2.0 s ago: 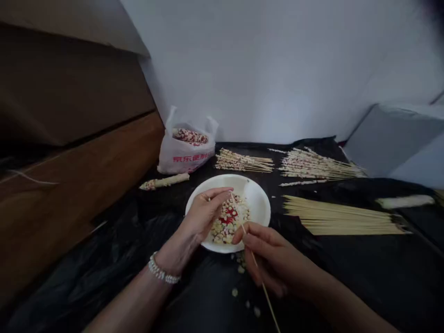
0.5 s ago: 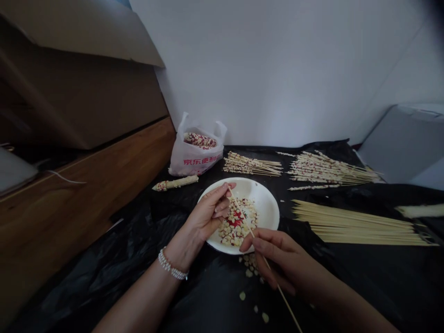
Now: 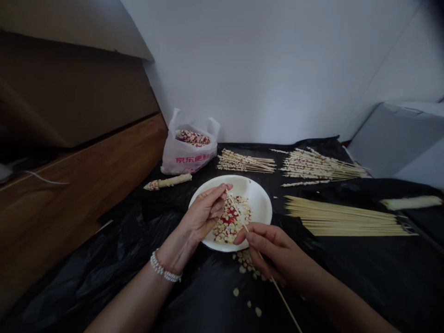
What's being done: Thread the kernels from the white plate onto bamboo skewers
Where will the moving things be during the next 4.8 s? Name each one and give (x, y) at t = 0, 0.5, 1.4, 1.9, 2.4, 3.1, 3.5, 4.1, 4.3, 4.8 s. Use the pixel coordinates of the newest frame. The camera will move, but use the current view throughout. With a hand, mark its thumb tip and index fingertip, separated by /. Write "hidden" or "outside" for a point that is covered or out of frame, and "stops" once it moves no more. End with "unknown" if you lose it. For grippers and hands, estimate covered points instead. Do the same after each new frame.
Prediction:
bamboo skewer: (259, 253) (266, 253) (256, 229) (253, 242) (252, 256) (250, 255) (245, 256) stops
left hand: (228, 186)/(232, 187) (243, 201)/(247, 206) (253, 212)/(255, 218) (222, 199)/(223, 188) (216, 197)/(221, 188) (219, 197)/(219, 183) unknown
right hand: (245, 232)/(234, 243) (249, 226)/(238, 237) (251, 222)/(241, 233) (247, 239)/(239, 254) (242, 248)/(237, 263) (240, 248)/(237, 264) (239, 252)/(235, 267) stops

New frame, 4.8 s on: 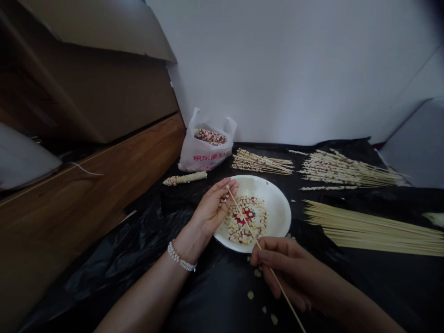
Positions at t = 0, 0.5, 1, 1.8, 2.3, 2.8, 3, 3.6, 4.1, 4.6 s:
bamboo skewer: (265, 257) (266, 259) (268, 256) (271, 252) (275, 236) (275, 237) (273, 240) (267, 258) stops
handful of corn kernels: (225, 199) (227, 200) (225, 201) (223, 199) (253, 229) (236, 206) (233, 205) (221, 199) stops
left hand: (232, 191)/(229, 179) (233, 190)/(231, 181) (229, 183)/(232, 179) (231, 183)/(232, 178) (268, 213)/(261, 219) (244, 205)/(249, 188) (243, 200)/(244, 184) (226, 184)/(227, 176) (226, 184)/(227, 174) unknown
right hand: (256, 251)/(252, 265) (258, 250)/(251, 263) (258, 244)/(251, 259) (259, 240)/(249, 253) (270, 229)/(257, 235) (269, 231)/(256, 236) (267, 234)/(254, 241) (260, 250)/(253, 266) (258, 248)/(251, 264) (259, 246)/(253, 262)

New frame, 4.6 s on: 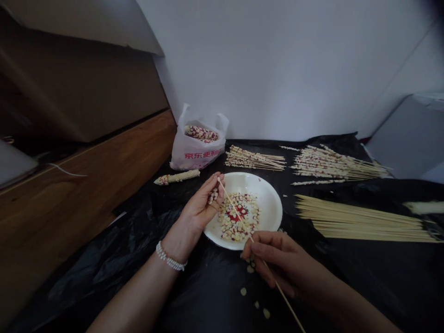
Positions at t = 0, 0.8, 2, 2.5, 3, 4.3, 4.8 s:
bamboo skewer: (259, 254) (264, 249) (266, 253) (268, 248) (265, 245) (267, 234) (267, 235)
handful of corn kernels: (214, 196) (213, 196) (212, 194) (211, 194) (213, 197) hidden (223, 203)
right hand: (249, 242)/(243, 259) (255, 238)/(245, 251) (254, 238)/(245, 253) (255, 235)/(247, 254) (255, 233)/(246, 250) (260, 225)/(248, 232) (260, 228)/(248, 235)

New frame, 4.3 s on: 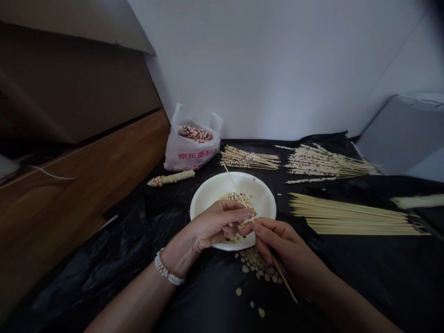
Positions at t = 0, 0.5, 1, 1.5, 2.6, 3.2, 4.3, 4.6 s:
bamboo skewer: (260, 233) (260, 234) (259, 239) (255, 253) (255, 253) (256, 254) (259, 252) (260, 240)
handful of corn kernels: hidden (217, 204) (210, 201) (207, 198) (208, 199) (210, 201) (210, 201) (223, 210)
left hand: (251, 213)/(249, 217) (225, 205)/(229, 183) (220, 191)/(220, 177) (211, 184)/(212, 175) (214, 186)/(214, 176) (218, 187)/(215, 177) (214, 182)/(216, 179) (233, 194)/(234, 193)
right hand: (253, 224)/(242, 232) (253, 227)/(242, 235) (251, 231)/(241, 241) (246, 242)/(238, 259) (243, 242)/(236, 259) (245, 241)/(237, 257) (247, 239)/(237, 255) (251, 231)/(241, 242)

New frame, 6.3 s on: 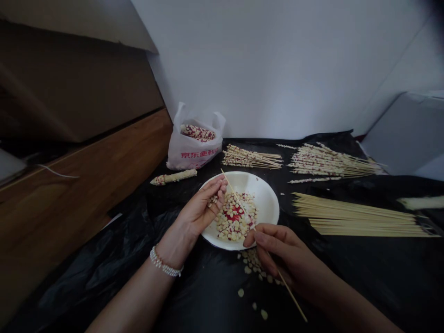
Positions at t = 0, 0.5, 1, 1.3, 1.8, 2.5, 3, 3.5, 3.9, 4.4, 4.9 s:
bamboo skewer: (263, 243) (262, 253) (261, 253) (260, 253) (258, 255) (262, 248) (265, 247) (264, 246) (263, 237) (266, 235) (263, 238)
handful of corn kernels: (213, 201) (209, 198) (209, 198) (209, 198) (211, 199) (211, 196) (209, 195) (212, 198) (228, 215) (229, 214) (215, 203)
left hand: (222, 186)/(223, 177) (216, 183)/(215, 174) (215, 182)/(214, 173) (216, 183)/(215, 174) (217, 183)/(218, 176) (210, 177)/(215, 174) (211, 176)/(214, 176) (221, 181)/(221, 183) (244, 199)/(238, 206) (240, 200)/(245, 197) (223, 191)/(226, 181)
right hand: (253, 232)/(245, 246) (250, 240)/(243, 257) (250, 241)/(242, 258) (249, 241)/(241, 258) (247, 241)/(240, 257) (252, 236)/(243, 254) (254, 234)/(246, 251) (254, 232)/(245, 248) (256, 230)/(244, 238) (258, 225)/(245, 233) (256, 230)/(243, 237)

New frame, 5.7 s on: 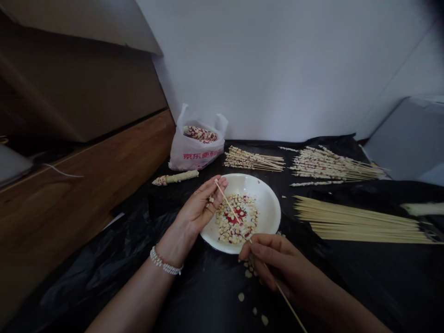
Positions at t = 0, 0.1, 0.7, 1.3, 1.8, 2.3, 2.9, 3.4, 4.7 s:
bamboo skewer: (260, 256) (260, 256) (260, 257) (261, 258) (261, 258) (264, 258) (264, 253) (264, 252) (265, 241)
handful of corn kernels: (211, 200) (211, 199) (209, 199) (209, 199) (209, 199) (210, 199) (212, 198) (212, 200) (230, 224)
left hand: (218, 186)/(218, 176) (218, 186)/(218, 176) (218, 184)/(218, 176) (216, 183)/(218, 177) (217, 184)/(218, 177) (220, 183)/(220, 177) (213, 181)/(217, 175) (215, 182)/(220, 178) (249, 209)/(250, 211)
right hand: (249, 242)/(239, 260) (249, 243)/(239, 260) (249, 244)/(239, 260) (249, 241)/(240, 259) (249, 242)/(240, 259) (252, 241)/(241, 256) (253, 238)/(243, 256) (253, 237)/(243, 255) (258, 231)/(245, 238)

